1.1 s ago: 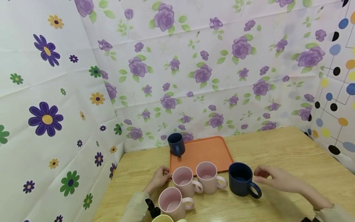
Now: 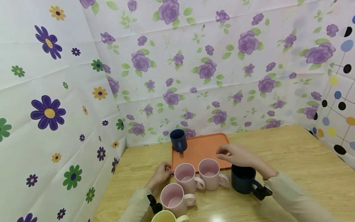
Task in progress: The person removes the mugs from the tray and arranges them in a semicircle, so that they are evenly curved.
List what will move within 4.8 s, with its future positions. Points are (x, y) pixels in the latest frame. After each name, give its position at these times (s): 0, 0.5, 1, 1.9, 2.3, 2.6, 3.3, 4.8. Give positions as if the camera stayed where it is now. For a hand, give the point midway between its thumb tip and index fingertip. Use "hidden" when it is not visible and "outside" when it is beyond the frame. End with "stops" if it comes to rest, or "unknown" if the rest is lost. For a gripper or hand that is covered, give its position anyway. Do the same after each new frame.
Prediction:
dark blue mug: (179, 140) (179, 140) (179, 140) (178, 140) (178, 139) (180, 144) (181, 142) (202, 147)
right hand: (213, 155) (196, 153) (185, 143) (178, 143) (177, 144) (179, 148) (186, 145) (213, 154)

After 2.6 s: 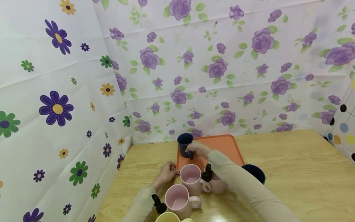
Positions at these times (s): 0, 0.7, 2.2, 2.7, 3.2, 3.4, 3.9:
dark blue mug: (186, 144) (187, 143) (210, 149) (223, 159) (238, 175) (248, 186) (261, 210)
right hand: (185, 148) (192, 146) (222, 157) (235, 164) (256, 181) (266, 191) (281, 215)

